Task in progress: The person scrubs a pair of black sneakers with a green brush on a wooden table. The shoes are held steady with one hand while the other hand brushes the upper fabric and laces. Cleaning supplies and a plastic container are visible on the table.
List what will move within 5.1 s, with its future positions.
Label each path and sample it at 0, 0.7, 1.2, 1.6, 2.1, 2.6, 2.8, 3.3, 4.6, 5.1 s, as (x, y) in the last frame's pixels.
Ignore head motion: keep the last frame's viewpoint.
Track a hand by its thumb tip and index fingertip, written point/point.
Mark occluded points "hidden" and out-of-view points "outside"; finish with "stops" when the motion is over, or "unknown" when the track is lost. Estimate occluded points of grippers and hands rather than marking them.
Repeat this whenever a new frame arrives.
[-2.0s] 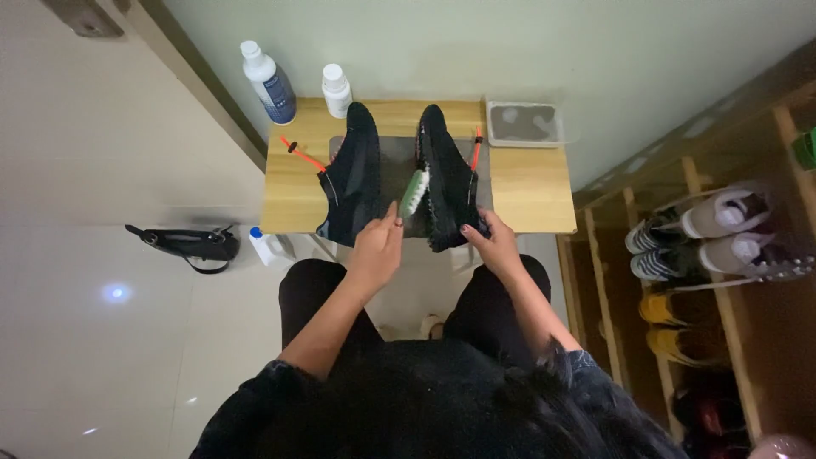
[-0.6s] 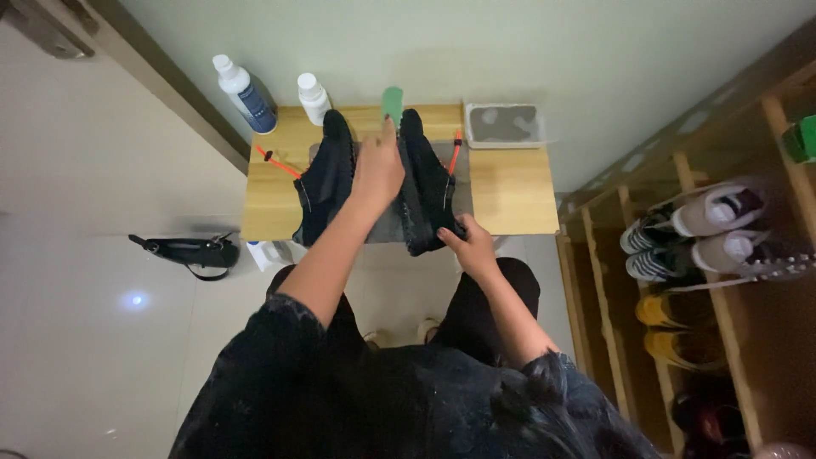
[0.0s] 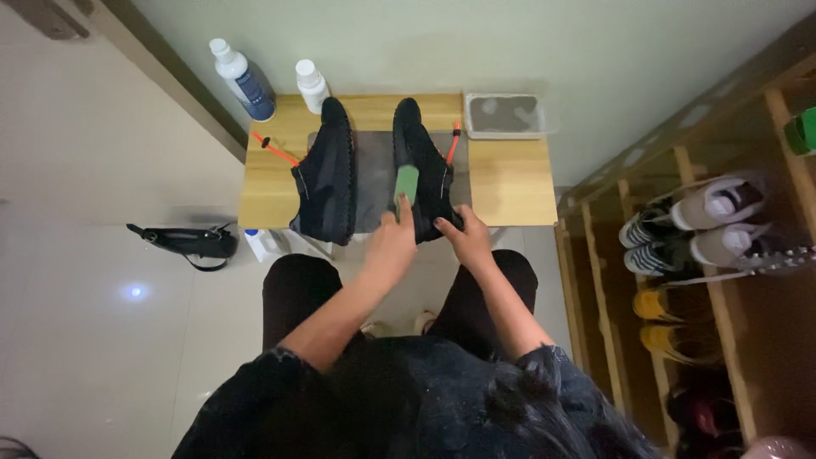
green scrub brush: (405, 186) (390, 205) (394, 173) (393, 218) (396, 152) (389, 213) (387, 207) (399, 115) (399, 108) (391, 174)
left hand: (405, 239)/(401, 196) (387, 249)/(389, 214) (390, 214)/(391, 182) (387, 278)/(390, 231) (389, 198)/(392, 162) (382, 267)/(385, 223) (379, 256)/(383, 217) (394, 154)/(396, 122) (392, 144)/(391, 117) (386, 221)/(386, 184)
right hand: (438, 219)/(450, 217) (419, 213)/(423, 217) (414, 224)/(426, 216) (412, 222)/(425, 212) stops

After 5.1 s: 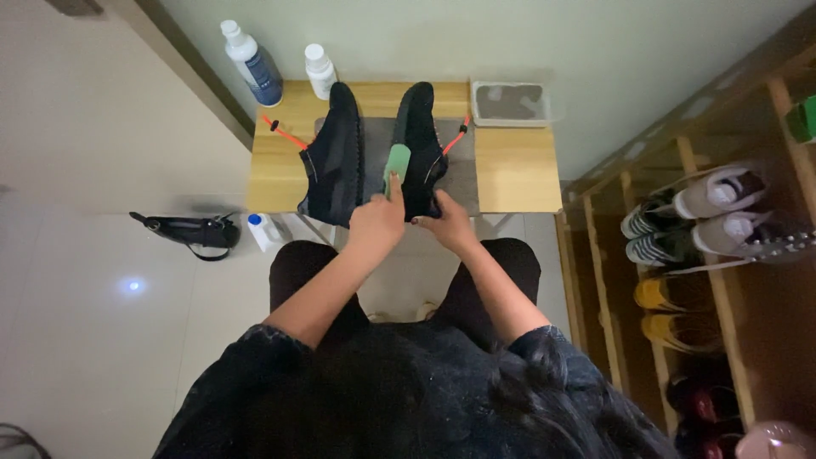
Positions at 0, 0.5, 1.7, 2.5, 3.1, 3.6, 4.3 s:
green scrub brush: (396, 166) (389, 213) (422, 83) (400, 121) (393, 215) (394, 156) (418, 78)
left hand: (391, 213)/(391, 177) (379, 269)/(384, 223) (408, 93)/(404, 106) (393, 164)/(394, 130) (382, 268)/(387, 225) (387, 206)/(388, 165) (405, 88)/(398, 95)

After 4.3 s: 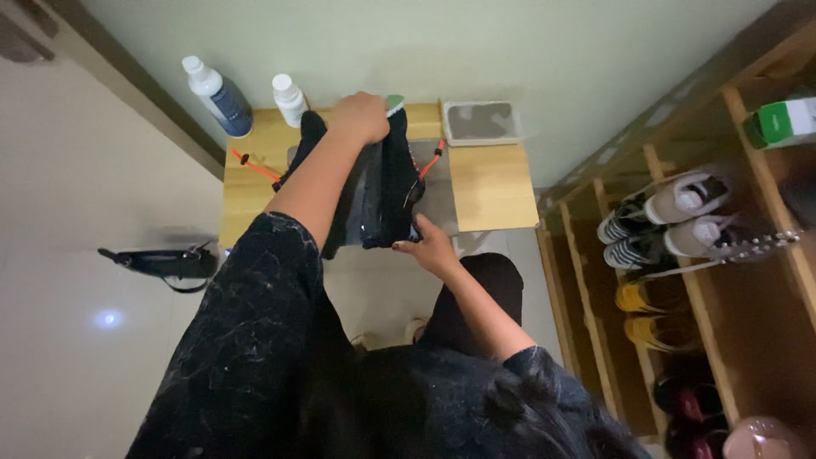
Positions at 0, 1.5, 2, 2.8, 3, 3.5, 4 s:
green scrub brush: (393, 106) (374, 171) (369, 231) (372, 144) (376, 118) (394, 100) (387, 99)
left hand: (380, 117)/(374, 123) (374, 216)/(372, 181) (365, 279)/(366, 244) (368, 185)/(367, 151) (368, 151)/(371, 122) (378, 111)/(380, 108) (378, 122)/(381, 126)
right hand: (396, 244)/(406, 226) (401, 239)/(407, 216) (392, 233)/(402, 215) (394, 229)/(399, 211) (393, 234)/(400, 218) (390, 242)/(404, 222) (401, 236)/(412, 214)

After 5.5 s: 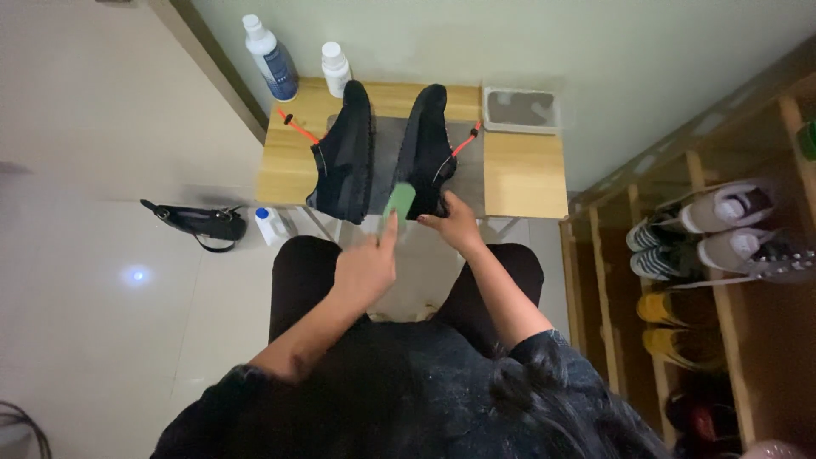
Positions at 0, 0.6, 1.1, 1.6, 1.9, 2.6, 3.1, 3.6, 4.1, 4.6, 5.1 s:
green scrub brush: (398, 204) (402, 207) (406, 150) (426, 94) (436, 87) (426, 87) (413, 125) (403, 188) (395, 241) (410, 178) (401, 219)
left hand: (386, 253)/(394, 213) (389, 254)/(398, 215) (394, 194)/(401, 156) (421, 118)/(415, 121) (425, 95)/(416, 105) (411, 105)/(409, 120) (404, 171)/(409, 137) (396, 242)/(399, 201) (377, 282)/(390, 247) (396, 226)/(408, 187) (379, 264)/(397, 227)

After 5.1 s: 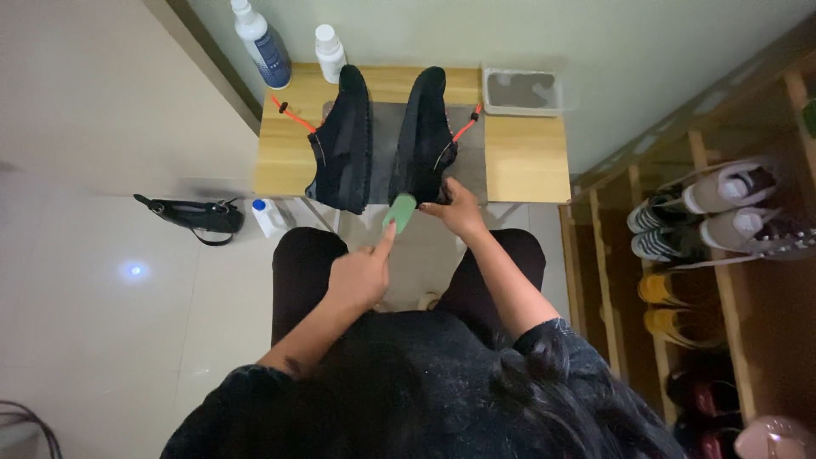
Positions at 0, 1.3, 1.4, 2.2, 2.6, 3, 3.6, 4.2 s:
green scrub brush: (399, 214) (409, 201) (412, 155) (400, 200) (389, 244) (412, 124) (404, 197) (401, 154)
left hand: (378, 260)/(395, 223) (391, 236)/(404, 212) (395, 203)/(407, 166) (382, 252)/(395, 213) (376, 275)/(387, 252) (401, 168)/(404, 141) (383, 250)/(398, 210) (387, 195)/(393, 166)

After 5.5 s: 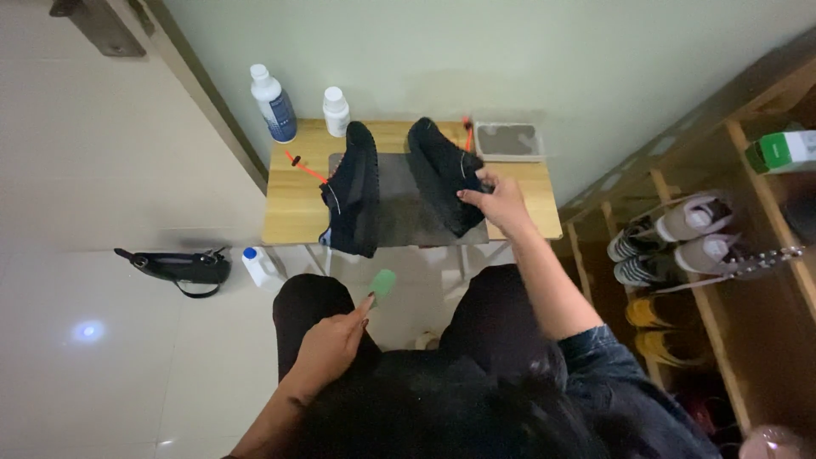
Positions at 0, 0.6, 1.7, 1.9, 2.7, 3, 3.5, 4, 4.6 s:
green scrub brush: (380, 287) (364, 274) (486, 262) (477, 250) (457, 239) (432, 198) (451, 240) (426, 181) (452, 267)
black sneaker with orange laces: (447, 176) (435, 193) (425, 194) (426, 189) (407, 188) (404, 190) (407, 192) (404, 193) (407, 201)
left hand: (366, 324)/(373, 297) (353, 315)/(356, 281) (423, 228)/(400, 216) (422, 225)/(406, 212) (423, 229)/(393, 221) (418, 232)/(398, 220) (427, 229)/(396, 224) (422, 231)/(393, 222) (425, 235)/(393, 228)
right hand: (457, 194)/(470, 186) (396, 261)/(392, 259) (485, 287)/(482, 294) (486, 278)/(485, 256) (466, 270)/(464, 252) (447, 228)/(439, 208) (468, 275)/(459, 256) (444, 211)/(433, 194) (469, 298)/(458, 284)

